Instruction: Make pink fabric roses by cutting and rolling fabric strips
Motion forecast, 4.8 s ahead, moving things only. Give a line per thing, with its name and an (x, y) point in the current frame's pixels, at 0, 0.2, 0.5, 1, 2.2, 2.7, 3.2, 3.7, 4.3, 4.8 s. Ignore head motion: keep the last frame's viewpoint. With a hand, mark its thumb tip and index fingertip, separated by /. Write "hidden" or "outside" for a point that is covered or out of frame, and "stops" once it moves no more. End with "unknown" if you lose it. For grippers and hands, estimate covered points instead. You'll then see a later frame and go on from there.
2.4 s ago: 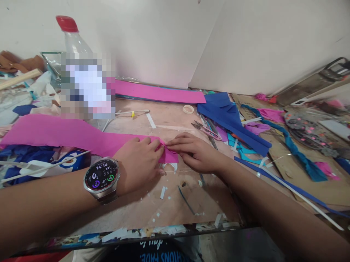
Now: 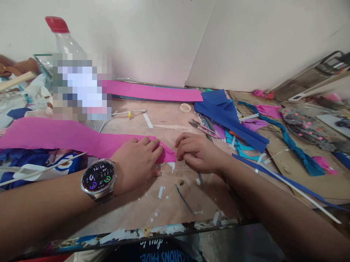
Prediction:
left hand: (161, 171)/(161, 153) (160, 170)/(160, 152) (160, 172)/(160, 152) (160, 172)/(160, 151) (166, 175)/(158, 145) (162, 173)/(156, 137) (163, 175)/(159, 140) (167, 172)/(163, 138) (168, 173)/(167, 147) (167, 174)/(165, 146)
right hand: (185, 154)/(176, 162) (183, 152)/(166, 154) (185, 154)/(176, 162) (184, 151)/(174, 158) (179, 151)/(163, 152) (179, 153)/(163, 153) (180, 151)/(164, 153) (180, 151)/(165, 156) (182, 149)/(174, 152) (182, 151)/(175, 157)

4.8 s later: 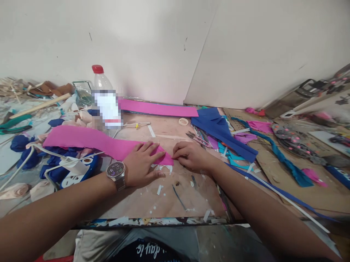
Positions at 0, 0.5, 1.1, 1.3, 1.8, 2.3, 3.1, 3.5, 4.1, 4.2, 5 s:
long pink fabric strip: (107, 144) (107, 144) (107, 144) (105, 145) (101, 145) (98, 143) stops
left hand: (165, 174)/(165, 152) (165, 174)/(165, 153) (164, 166)/(164, 146) (159, 153)/(166, 143) (157, 151)/(158, 153) (152, 142)/(153, 142) (153, 147)/(154, 150) (152, 151)/(153, 155) (154, 152)/(155, 155) (155, 153)/(156, 156) (157, 151)/(158, 154)
right hand: (179, 157)/(173, 161) (176, 156)/(169, 157) (175, 154)/(171, 156) (173, 159)/(167, 162) (163, 161)/(162, 146) (154, 151)/(155, 150) (158, 155)/(156, 143) (159, 153)/(156, 148) (160, 154)/(156, 153) (160, 154)/(156, 154) (160, 150)/(159, 151)

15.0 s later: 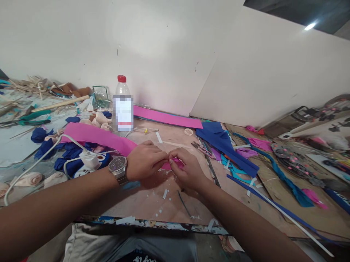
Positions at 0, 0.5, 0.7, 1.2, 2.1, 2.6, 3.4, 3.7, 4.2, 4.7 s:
left hand: (168, 160)/(165, 162) (167, 160)/(164, 162) (167, 159)/(164, 160) (166, 160)/(164, 163) (163, 162)/(157, 167) (155, 158)/(163, 166) (167, 159)/(163, 164) (167, 159)/(162, 161) (167, 160)/(163, 161) (167, 163)/(163, 164)

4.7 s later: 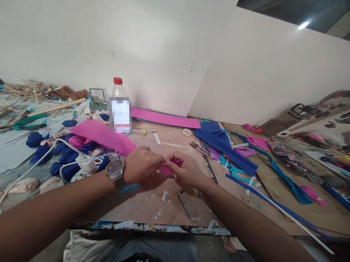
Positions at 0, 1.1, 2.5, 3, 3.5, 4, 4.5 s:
left hand: (166, 164)/(162, 166) (160, 163)/(155, 168) (163, 163)/(160, 168) (158, 164)/(161, 167) (165, 163)/(161, 168) (162, 162)/(159, 168) (157, 162)/(162, 167)

